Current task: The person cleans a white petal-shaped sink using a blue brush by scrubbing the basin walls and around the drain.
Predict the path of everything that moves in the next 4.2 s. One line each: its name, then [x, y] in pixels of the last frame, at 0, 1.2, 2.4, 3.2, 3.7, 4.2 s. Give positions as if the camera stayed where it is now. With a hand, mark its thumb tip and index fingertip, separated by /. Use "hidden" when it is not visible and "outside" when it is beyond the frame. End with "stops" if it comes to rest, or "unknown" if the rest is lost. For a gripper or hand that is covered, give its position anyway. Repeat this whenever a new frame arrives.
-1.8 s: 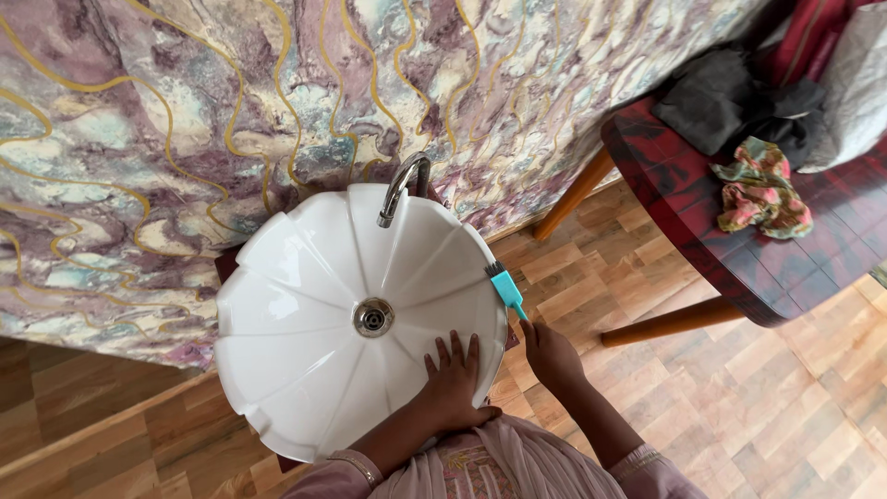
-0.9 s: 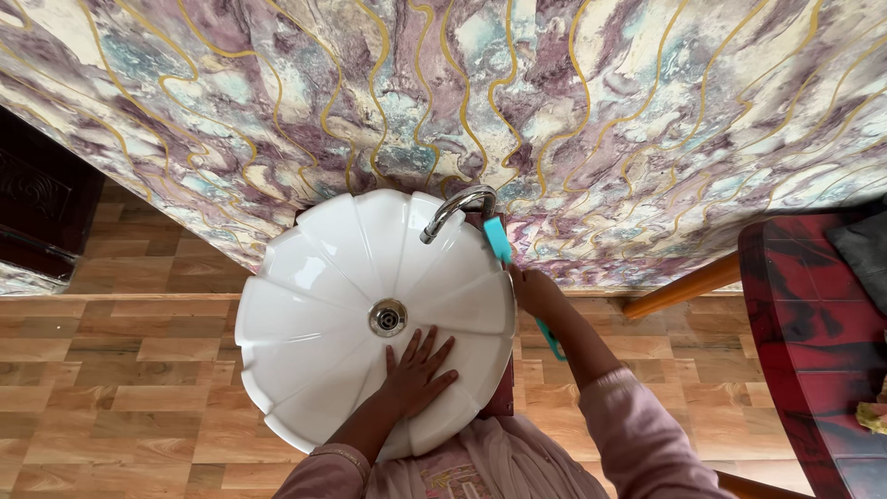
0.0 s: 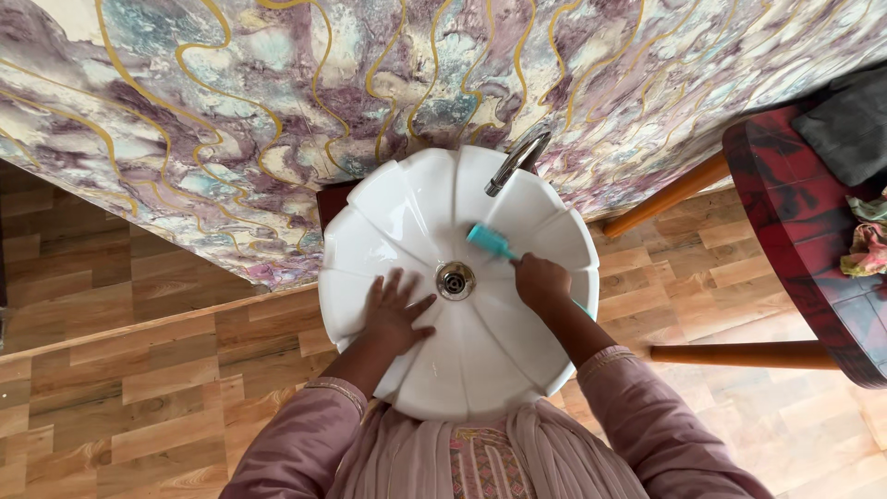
blue long-handled scrub brush: [529, 266] [521, 282] [523, 252] [510, 266] [488, 294] [475, 300]
left hand: [441, 337]/[438, 298] [418, 292]/[400, 258] stops
right hand: [508, 271]/[522, 280] [509, 297]/[485, 284] [510, 270]/[490, 260] [500, 277]/[482, 257] [485, 281]/[465, 258] [476, 286]/[455, 270]

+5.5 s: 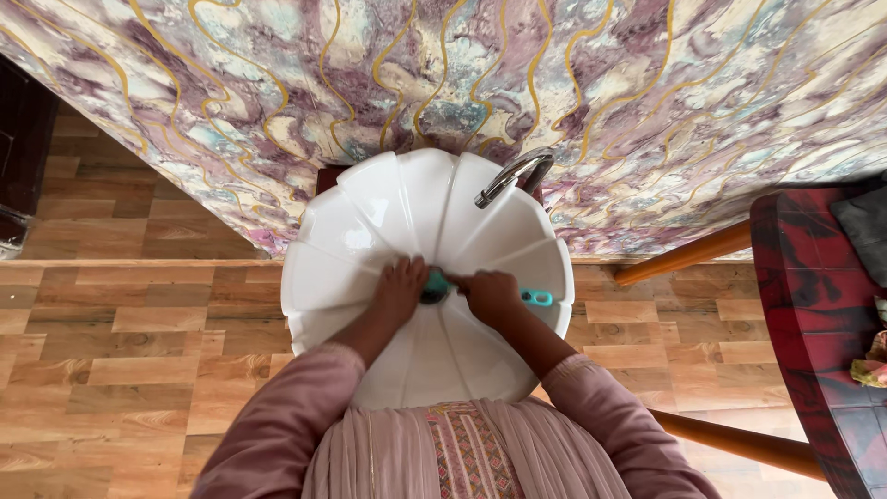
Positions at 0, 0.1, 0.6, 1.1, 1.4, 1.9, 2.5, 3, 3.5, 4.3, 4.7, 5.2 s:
blue long-handled scrub brush: [481, 288] [475, 277] [491, 243] [498, 324] [483, 291] [482, 288] [479, 307] [463, 350] [454, 372] [471, 380] [472, 248] [409, 271]
left hand: [415, 293]/[422, 273] [417, 281]/[421, 262] [430, 254]/[435, 222] [439, 328]/[443, 307] [428, 281]/[437, 260] [423, 286]/[435, 264] [416, 303]/[424, 282] [402, 362]/[407, 341] [391, 369]/[393, 349] [407, 379]/[406, 356] [429, 215]/[441, 201] [358, 261]/[365, 240]
right hand: [469, 297]/[450, 283] [468, 282]/[449, 267] [475, 251]/[470, 237] [485, 327]/[469, 314] [472, 290]/[459, 272] [470, 296]/[456, 278] [461, 312]/[447, 298] [449, 356]/[433, 346] [443, 366]/[427, 360] [469, 387]/[462, 386] [480, 273]/[485, 254] [458, 310]/[448, 279]

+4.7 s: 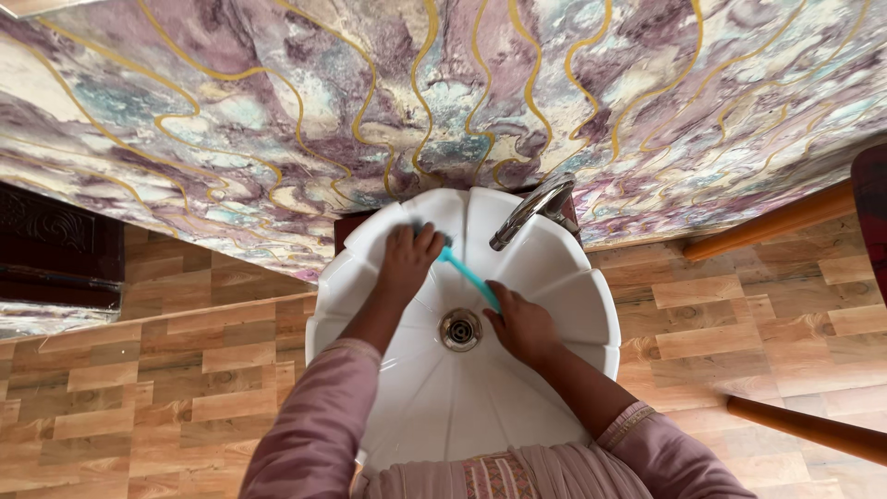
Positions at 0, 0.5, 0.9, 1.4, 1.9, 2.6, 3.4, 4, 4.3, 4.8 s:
blue long-handled scrub brush: [477, 283] [413, 318] [436, 296] [479, 286] [458, 286] [508, 322] [577, 312] [591, 287] [575, 340] [521, 365]
left hand: [427, 251]/[436, 236] [361, 312]/[364, 289] [394, 283]/[396, 258] [456, 260]/[462, 241] [435, 239]/[445, 217] [529, 255]/[545, 238] [455, 385]/[439, 332] [444, 377]/[424, 319] [443, 374]/[425, 316] [437, 363]/[429, 320]
right hand: [487, 312]/[491, 288] [468, 358]/[453, 323] [468, 344]/[472, 318] [482, 314]/[491, 295] [481, 320]/[483, 312] [478, 345]/[479, 326] [562, 324]/[546, 282] [577, 303]/[566, 271] [560, 357]/[546, 313] [517, 364]/[503, 331]

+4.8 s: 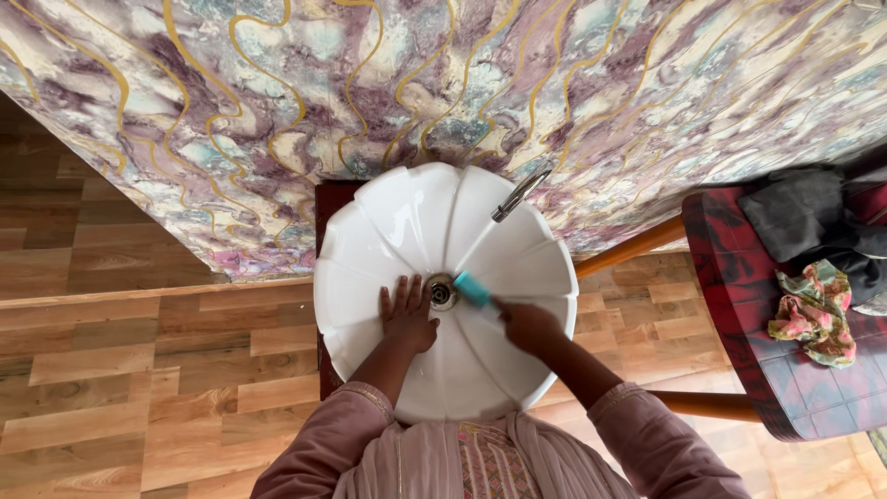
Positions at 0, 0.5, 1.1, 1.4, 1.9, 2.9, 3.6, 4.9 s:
blue long-handled scrub brush: [513, 317] [499, 334] [532, 310] [507, 307] [504, 310] [489, 288] [494, 314] [484, 328]
left hand: [435, 322]/[425, 285] [436, 311]/[427, 286] [488, 337]/[478, 317] [456, 334]/[451, 314] [449, 326]/[447, 309] [438, 306]/[439, 284] [441, 329]/[440, 308] [428, 358]/[420, 334]
right hand: [511, 315]/[496, 291] [505, 323]/[490, 313] [521, 317]/[501, 313] [507, 321]/[490, 319] [498, 321]/[473, 310] [474, 302]/[461, 292] [481, 323]/[466, 316] [473, 342]/[460, 329]

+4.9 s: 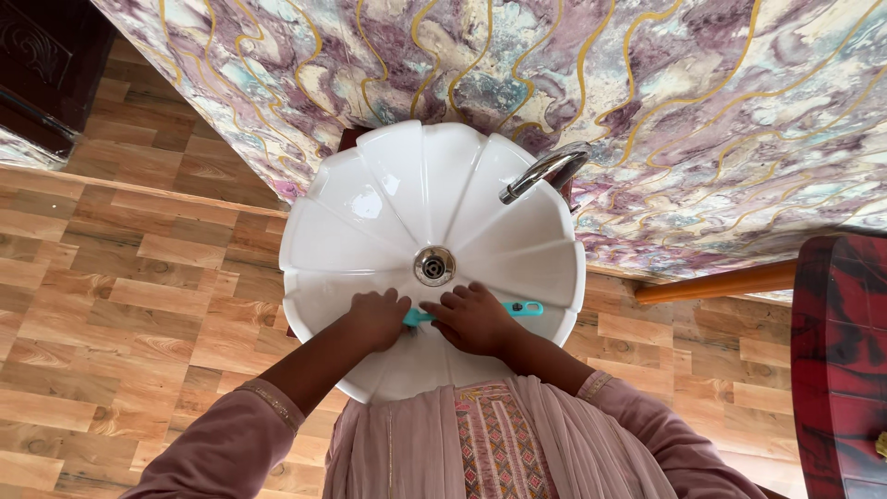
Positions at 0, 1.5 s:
blue long-handled scrub brush: [464, 312] [455, 276]
left hand: [400, 327]/[402, 300] [401, 283]/[402, 256]
right hand: [440, 322]/[431, 304] [475, 294]/[460, 267]

